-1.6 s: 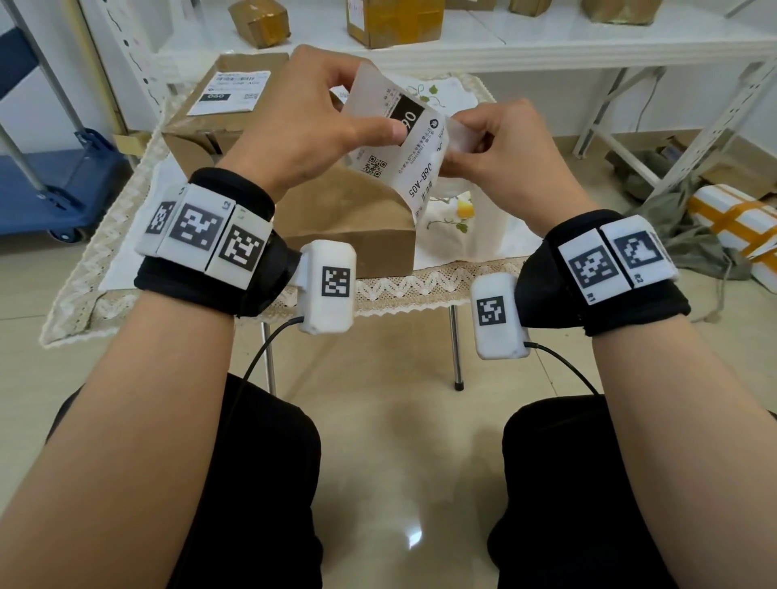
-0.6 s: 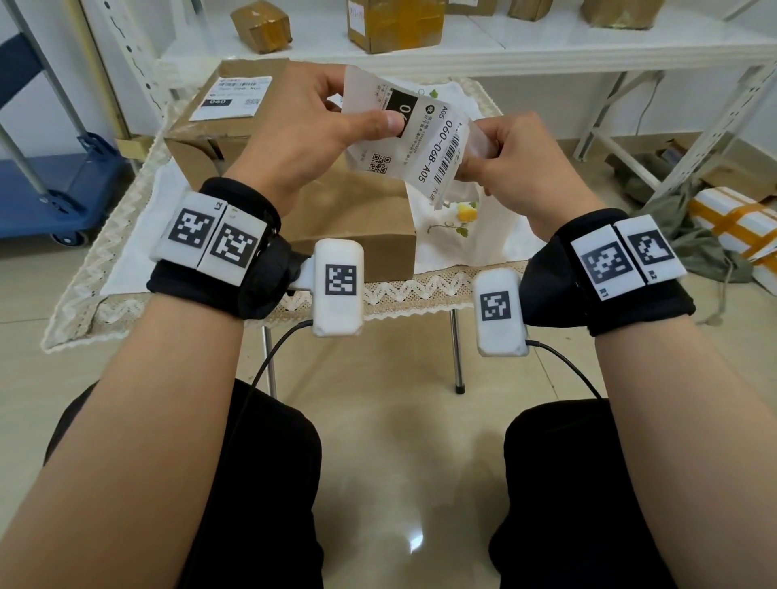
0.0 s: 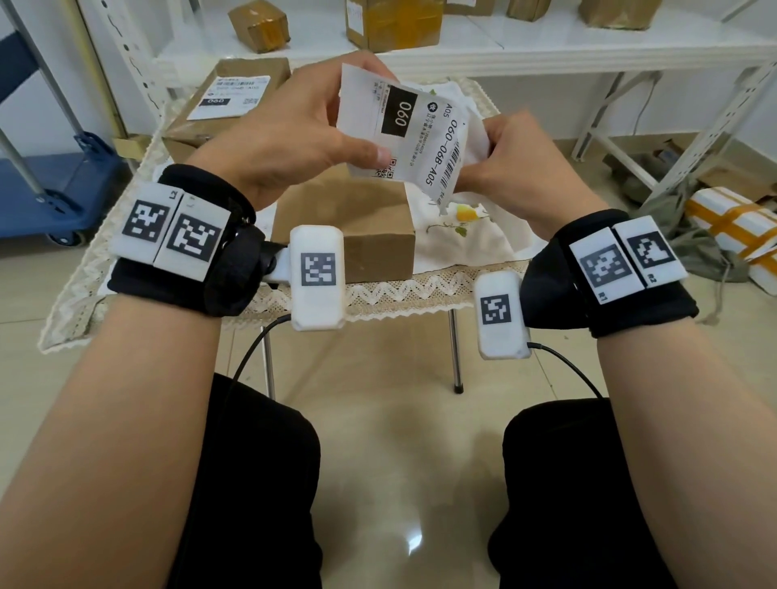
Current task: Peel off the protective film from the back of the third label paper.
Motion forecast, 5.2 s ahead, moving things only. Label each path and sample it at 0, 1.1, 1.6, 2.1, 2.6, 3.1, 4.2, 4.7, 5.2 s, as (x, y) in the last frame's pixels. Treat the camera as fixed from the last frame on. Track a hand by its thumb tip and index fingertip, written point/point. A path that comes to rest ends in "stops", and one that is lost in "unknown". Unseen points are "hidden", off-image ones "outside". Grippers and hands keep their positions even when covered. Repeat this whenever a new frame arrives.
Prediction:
white printed shipping label: (403, 131) (410, 135) (413, 137) (412, 136) (414, 133) (373, 123) stops
translucent label backing film: (471, 143) (470, 148) (475, 151) (477, 151) (482, 149) (452, 156) stops
left hand: (385, 164)/(387, 109) (419, 149)/(404, 105) (416, 153)/(407, 112) (413, 153)/(400, 106) (413, 145)/(401, 105) (389, 120)/(362, 91) (385, 119)/(359, 99) (381, 124)/(351, 94) (384, 129)/(360, 99)
right hand: (416, 184)/(453, 179) (427, 190)/(472, 187) (442, 190)/(486, 182) (444, 186)/(491, 178) (443, 189)/(475, 184) (421, 161)/(433, 162) (436, 162)/(444, 157) (433, 186)/(450, 177) (445, 186)/(454, 161)

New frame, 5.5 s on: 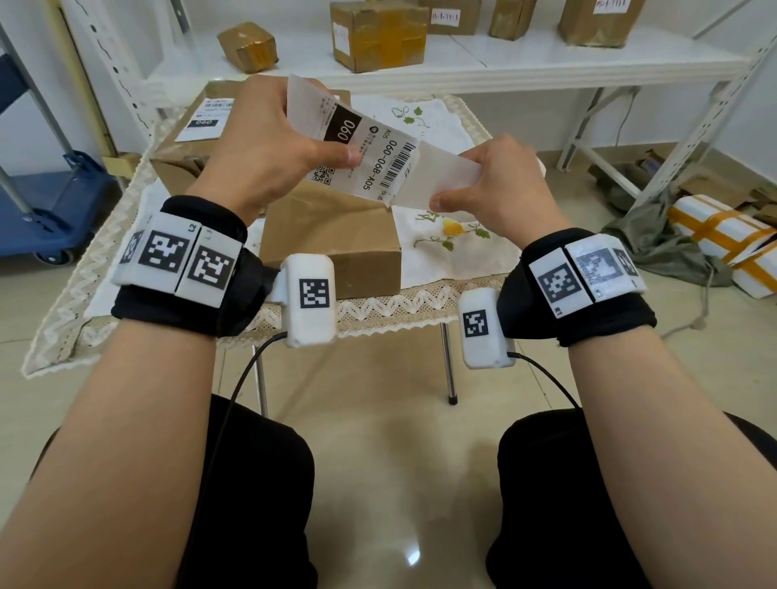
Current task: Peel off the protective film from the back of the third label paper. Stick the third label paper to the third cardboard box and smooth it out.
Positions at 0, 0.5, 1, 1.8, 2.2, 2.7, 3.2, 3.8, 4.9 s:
white printed shipping label: (353, 141) (348, 139) (343, 136) (292, 111) (292, 110) (311, 113) (309, 101) (314, 130) (328, 180)
translucent label backing film: (437, 177) (436, 177) (436, 173) (443, 150) (415, 190) (415, 190) (415, 190) hidden hidden
left hand: (367, 152)/(341, 126) (359, 149)/(333, 120) (353, 144)/(326, 117) (307, 109)/(283, 85) (302, 96)/(280, 76) (344, 101)/(312, 92) (294, 119)/(287, 90) (303, 165)/(293, 130) (337, 200)/(318, 183)
right hand: (431, 203)/(441, 179) (432, 204)/(440, 189) (436, 201)/(445, 187) (454, 162)/(437, 129) (452, 177)/(420, 156) (330, 155)/(371, 115) (362, 90)/(372, 78) (356, 98)/(377, 82) (349, 155)/(336, 137)

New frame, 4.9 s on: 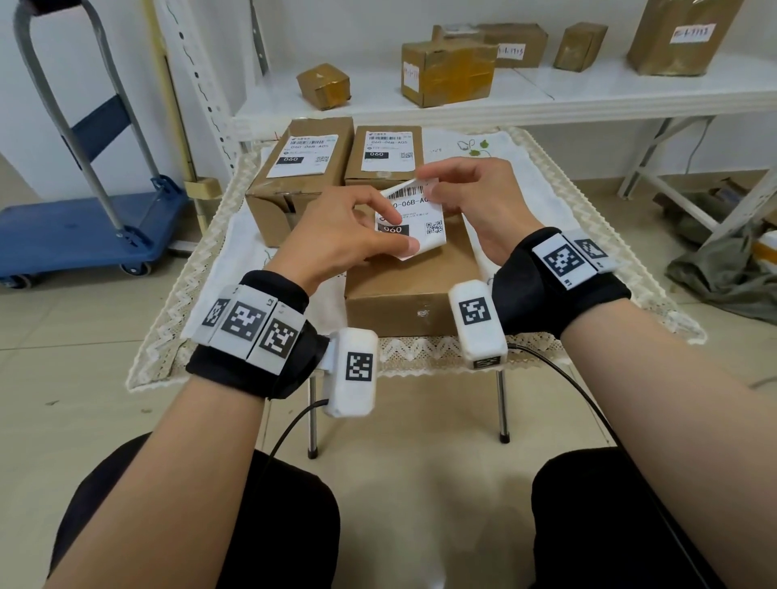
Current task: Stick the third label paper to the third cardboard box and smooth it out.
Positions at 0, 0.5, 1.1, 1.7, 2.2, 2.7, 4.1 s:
white printed shipping label: (410, 219) (413, 226) (415, 230) (412, 237) stops
left hand: (422, 240)/(402, 222) (423, 246)/(411, 227) (431, 250)/(416, 233) (404, 241)/(403, 220) (409, 226)/(400, 198) (419, 225)/(402, 195) (398, 258)/(384, 208)
right hand: (430, 193)/(419, 177) (428, 203)/(418, 185) (423, 210)/(416, 190) (419, 217)/(421, 208) (415, 229)/(416, 202) (420, 219)/(408, 196) (431, 259)/(429, 212)

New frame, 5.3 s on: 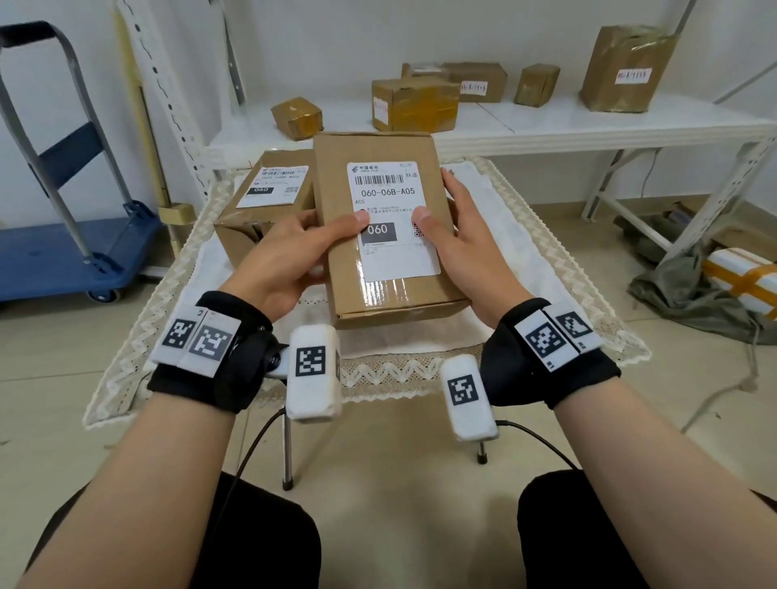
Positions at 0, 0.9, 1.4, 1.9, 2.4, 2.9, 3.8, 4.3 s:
white printed shipping label: (392, 221) (395, 194) (396, 195) (408, 202) (442, 229) (443, 235) (399, 202) (374, 261)
flat brown cardboard box: (386, 227) (374, 198) (375, 198) (392, 201) (426, 217) (427, 222) (398, 205) (367, 237)
left hand: (366, 218)/(353, 216) (378, 192)/(329, 181) (376, 190)/(327, 177) (388, 193)/(342, 173) (423, 216)/(387, 179) (428, 223)/(390, 183) (374, 184)/(344, 165) (412, 160)/(362, 96)
right hand: (418, 209)/(439, 171) (399, 213)/(450, 141) (411, 211)/(464, 146) (415, 188)/(467, 124) (456, 157)/(515, 99) (479, 151)/(542, 101) (447, 175)/(471, 169) (403, 189)/(412, 158)

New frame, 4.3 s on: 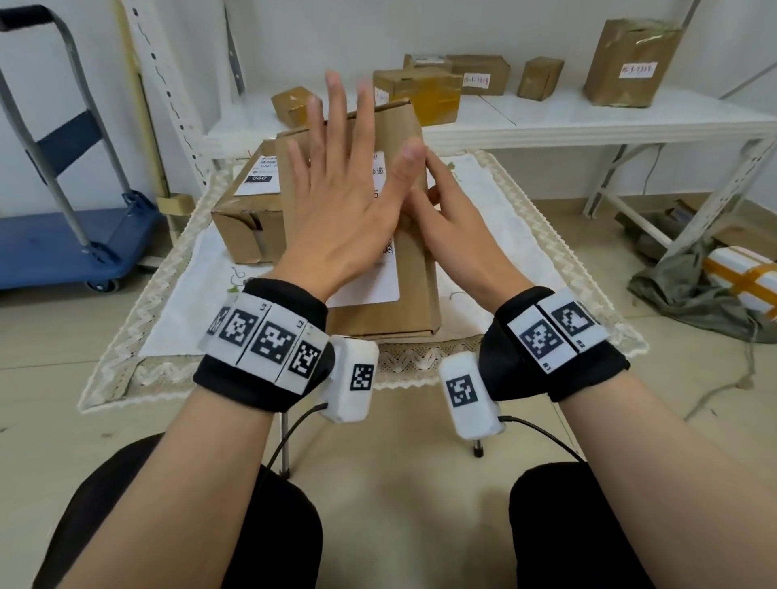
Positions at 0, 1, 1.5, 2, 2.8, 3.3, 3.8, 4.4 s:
white printed shipping label: (371, 249) (356, 233) (362, 228) (367, 206) (395, 197) (406, 189) (415, 185) (428, 178)
flat brown cardboard box: (364, 225) (370, 217) (374, 215) (374, 202) (402, 199) (419, 192) (428, 191) (443, 186)
left hand: (411, 146)/(361, 80) (331, 113)/(256, 72) (334, 128)/(264, 82) (342, 140)/(279, 90) (403, 175)/(355, 117) (395, 179)/(350, 128) (386, 187)/(346, 144) (390, 200)/(345, 155)
right hand: (401, 177)/(412, 146) (394, 188)/(426, 130) (404, 184)/(434, 136) (419, 174)/(446, 133) (439, 170)/(458, 141) (451, 162)/(470, 144) (459, 158)/(480, 143) (477, 156)/(500, 141)

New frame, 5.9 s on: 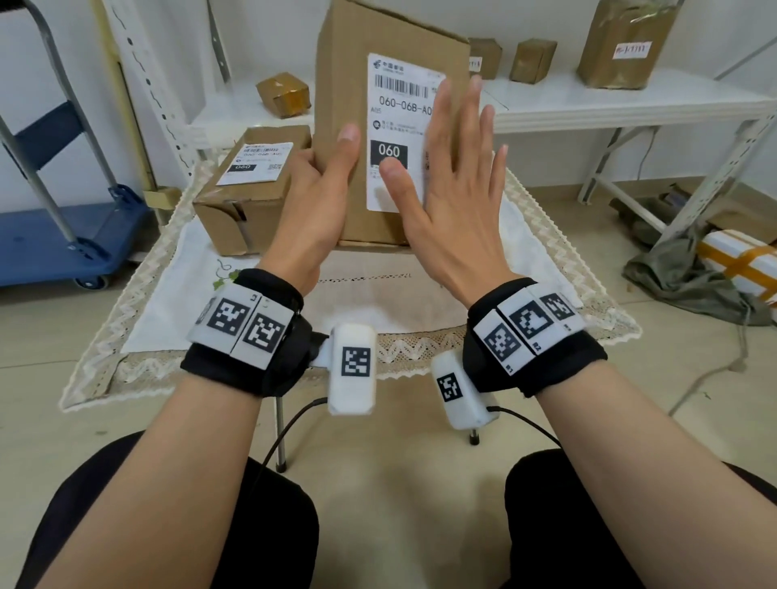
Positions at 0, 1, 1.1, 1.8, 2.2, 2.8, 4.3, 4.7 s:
white printed shipping label: (403, 135) (444, 186) (439, 186) (439, 217) (436, 200) (405, 148) (387, 156) (418, 146)
flat brown cardboard box: (388, 128) (431, 165) (428, 165) (431, 192) (426, 177) (400, 137) (395, 161) (415, 160)
left hand: (347, 126)/(327, 153) (406, 156)/(383, 154) (404, 153)/(381, 152) (419, 169)/(396, 169) (404, 154)/(384, 160) (352, 130)/(342, 153) (383, 176)/(327, 123) (356, 168)/(353, 169)
right hand: (391, 160)/(450, 92) (493, 99)/(569, 56) (477, 104)/(549, 52) (466, 107)/(533, 51) (471, 110)/(540, 58) (409, 159)/(465, 99) (416, 166)/(425, 161) (458, 152)/(471, 175)

